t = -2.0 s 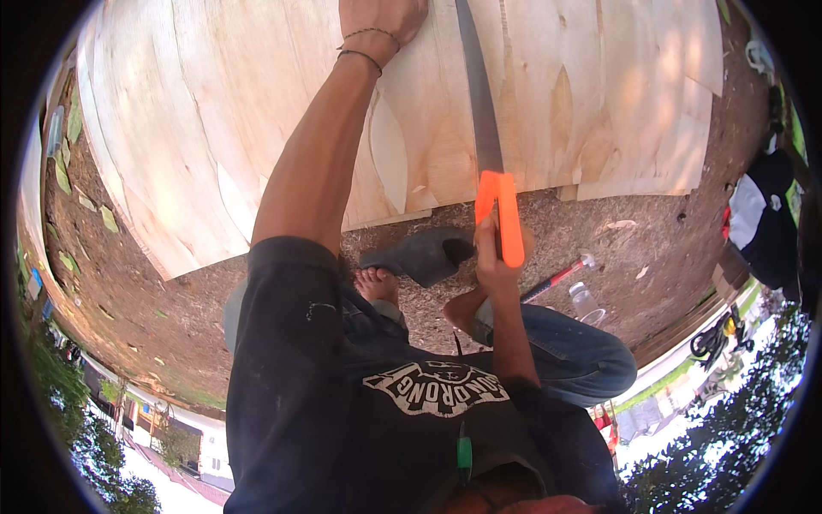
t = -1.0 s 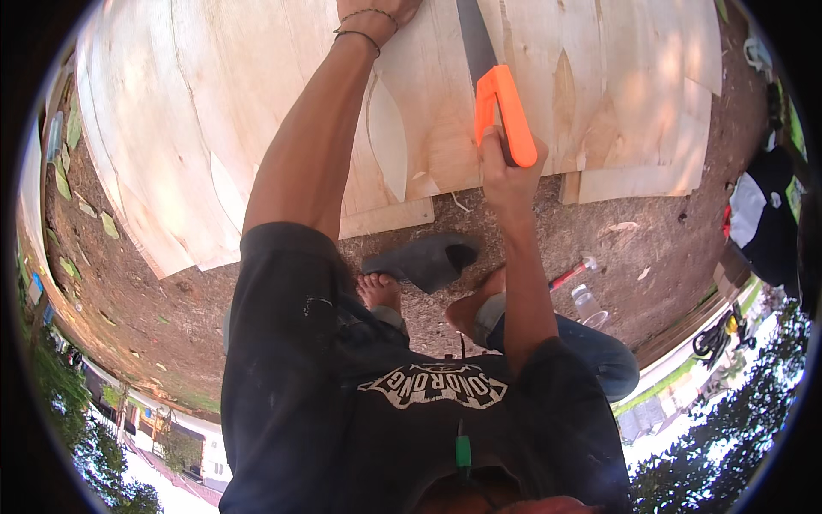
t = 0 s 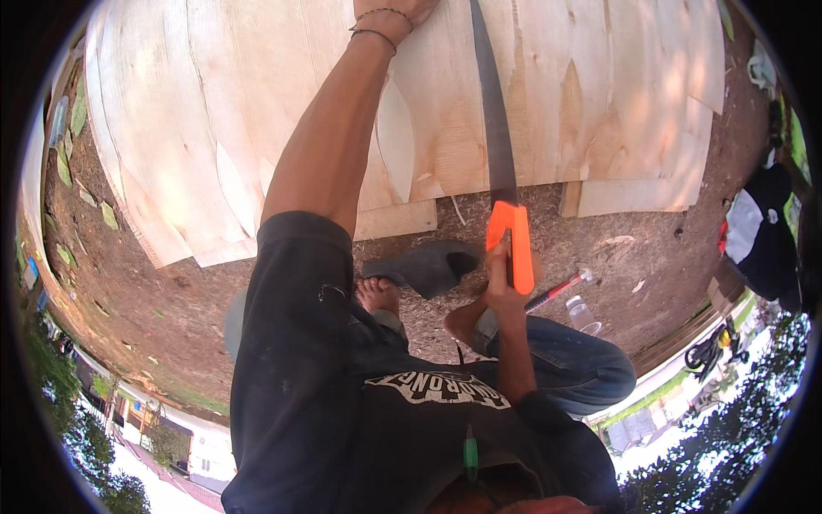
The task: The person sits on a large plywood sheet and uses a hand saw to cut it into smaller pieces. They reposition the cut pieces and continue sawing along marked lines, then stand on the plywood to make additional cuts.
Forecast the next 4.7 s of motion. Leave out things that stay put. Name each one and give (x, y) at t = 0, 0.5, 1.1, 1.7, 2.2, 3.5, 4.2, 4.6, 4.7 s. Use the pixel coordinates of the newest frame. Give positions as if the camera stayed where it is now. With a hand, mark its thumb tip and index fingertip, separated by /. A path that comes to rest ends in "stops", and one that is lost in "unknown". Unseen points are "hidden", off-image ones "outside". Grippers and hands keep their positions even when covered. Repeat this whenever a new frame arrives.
hand saw with orange handle: (502, 173) (508, 164) (504, 141) (499, 151) (504, 98) (503, 223) (504, 192) (500, 209) (502, 238)
right hand: (500, 227)/(494, 226) (502, 214)/(496, 214) (498, 218)/(495, 227) (496, 205)/(494, 209) (491, 176)/(491, 187) (498, 262)/(497, 270) (502, 256)/(497, 268) (495, 261)/(491, 269) (495, 272)/(490, 280)

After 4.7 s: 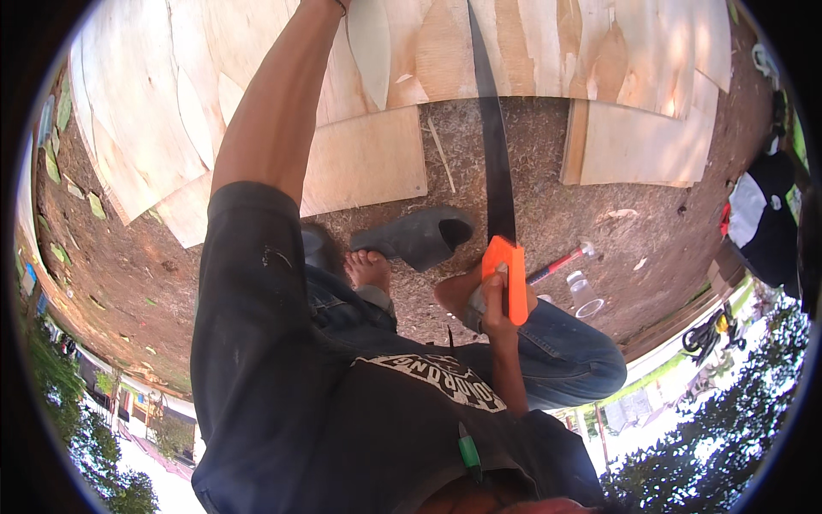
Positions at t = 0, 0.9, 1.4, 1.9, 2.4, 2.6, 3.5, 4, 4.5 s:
hand saw with orange handle: (500, 206) (493, 103) (484, 192) (483, 188) (501, 170) stops
right hand: (493, 243)/(488, 251) (478, 184)/(481, 195) (467, 239)/(473, 235) (478, 200)/(472, 185) (560, 58)/(545, 52) (630, 90)/(616, 79) (610, 377)/(607, 356) (646, 323)/(640, 298) (735, 125)/(724, 112)

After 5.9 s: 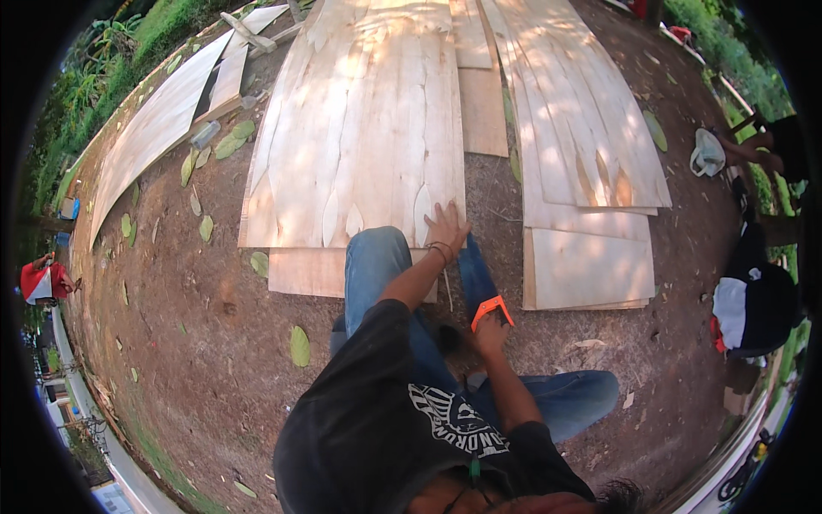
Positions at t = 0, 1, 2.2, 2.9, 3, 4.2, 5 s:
hand saw with orange handle: (482, 288) (530, 303) (609, 260) (641, 258) (636, 257) (632, 244) (573, 239)
wide plywood sheet: (366, 90) (376, 91) (421, 88) (438, 108) (436, 106) (429, 130) (415, 114)
left hand: (453, 243)/(465, 224) (445, 223)/(468, 200) (513, 192)/(516, 194) (565, 247)/(568, 248) (561, 251)/(566, 252) (551, 289)/(554, 289) (546, 289)/(550, 285)
right hand: (466, 334)/(484, 320) (534, 325)/(539, 321) (618, 295)/(627, 288) (645, 309)/(652, 305) (643, 306)/(651, 302) (646, 296)/(653, 291) (560, 273)/(563, 273)

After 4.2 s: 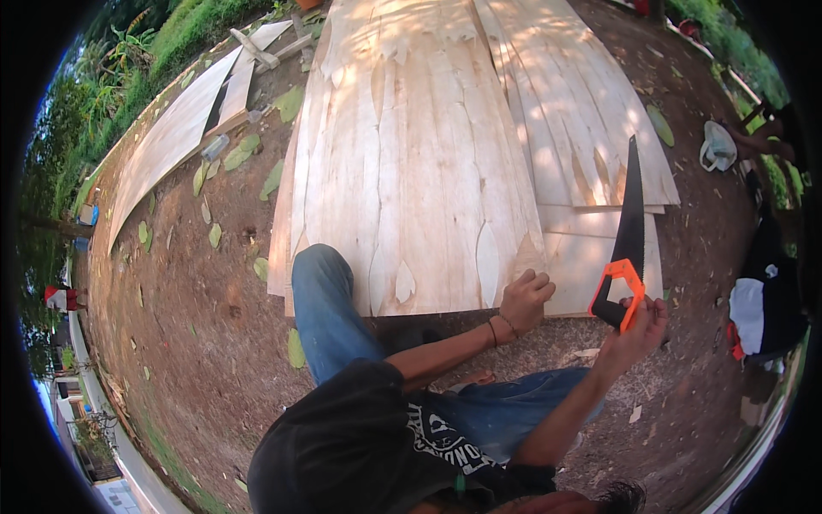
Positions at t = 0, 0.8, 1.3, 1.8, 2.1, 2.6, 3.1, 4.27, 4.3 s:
hand saw with orange handle: (628, 244) (573, 243) (567, 240) stops
wide plywood sheet: (408, 135) (399, 121) (426, 120) (392, 126) (388, 125) (396, 135) (408, 123) (420, 137) (420, 137)
left hand: (541, 295)/(544, 294) (539, 295)/(542, 291) (409, 294)/(412, 268) (288, 298)/(274, 314) (286, 304)/(270, 316) (287, 300)/(274, 308) (308, 277)/(297, 291) (316, 271)/(312, 280) (315, 271)/(312, 280)
right hand: (644, 302)/(652, 296) (557, 279)/(561, 279) (504, 260)/(513, 264) (521, 263)/(526, 266) (519, 277)/(523, 282) (513, 292)/(517, 300) (523, 258)/(531, 270) (533, 280)/(542, 288) (533, 281)/(542, 289)

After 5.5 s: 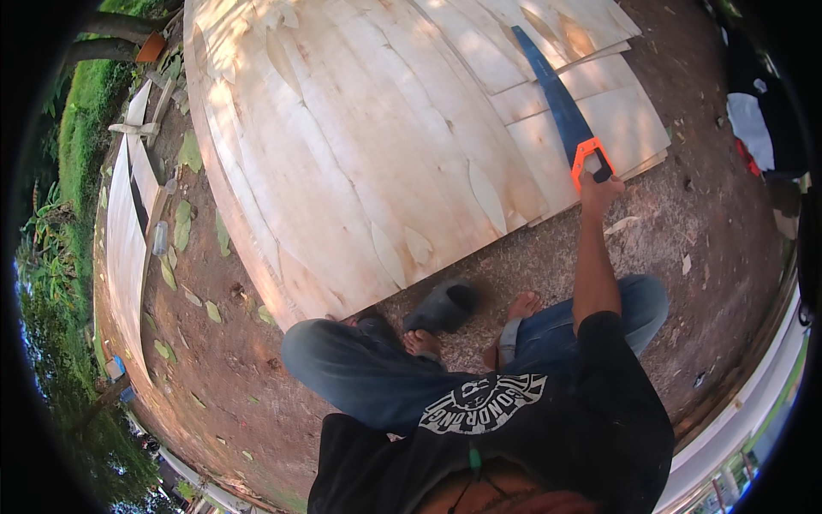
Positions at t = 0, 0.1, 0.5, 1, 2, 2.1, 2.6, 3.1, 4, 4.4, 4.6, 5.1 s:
hand saw with orange handle: (574, 126) (577, 128) (623, 194) (659, 450) (709, 276) (696, 281) outside (506, 39) (452, 32) outside hidden hidden
left hand: (308, 325)/(319, 326) (310, 328)/(321, 328) (317, 369)/(341, 373) (363, 435)/(352, 395) (209, 313)/(227, 304) (200, 302)/(217, 297) (207, 317)/(220, 310) (227, 347)/(241, 342) (180, 258)/(205, 261) (162, 174)/(177, 179) (148, 124)/(164, 130) (161, 90)/(173, 101)
right hand: (588, 171)/(610, 173) (589, 174)/(608, 178) (642, 238)/(636, 232) (640, 401)/(640, 404) (626, 256)/(629, 268) (613, 249)/(614, 261) (480, 103)/(474, 129) (499, 121)/(499, 127) (482, 109)/(518, 134) outside/(474, 1) outside outside

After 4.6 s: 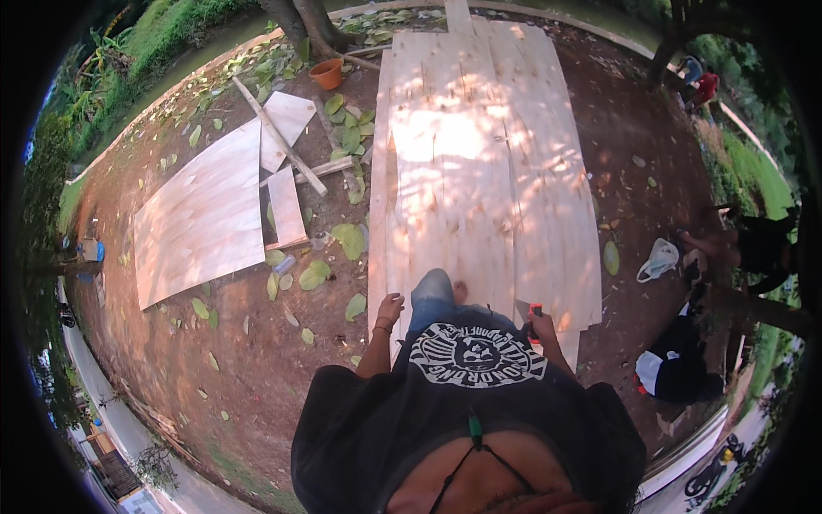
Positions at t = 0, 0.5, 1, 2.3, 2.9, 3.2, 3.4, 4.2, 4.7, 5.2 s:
hand saw with orange handle: (529, 315) (528, 241) (516, 180) (499, 67) (502, 89) (500, 83) (496, 69) (464, 49) stops
left hand: (402, 297)/(399, 293) (403, 266)/(400, 267) (396, 158)/(389, 160) (412, 76)/(405, 83) (418, 66)/(415, 74) (410, 70)/(405, 79) (406, 70)/(401, 76) (447, 49)/(447, 43) (451, 51)/(450, 44) (454, 52)/(453, 44)
right hand: (528, 313)/(528, 318) (522, 237)/(524, 247) (509, 185)/(512, 194) (502, 72)/(504, 76) (501, 91)/(500, 94) (501, 87)/(500, 89) (497, 71)/(496, 75) (465, 56)/(464, 60) (458, 54)/(459, 58) (464, 60)/(463, 64)

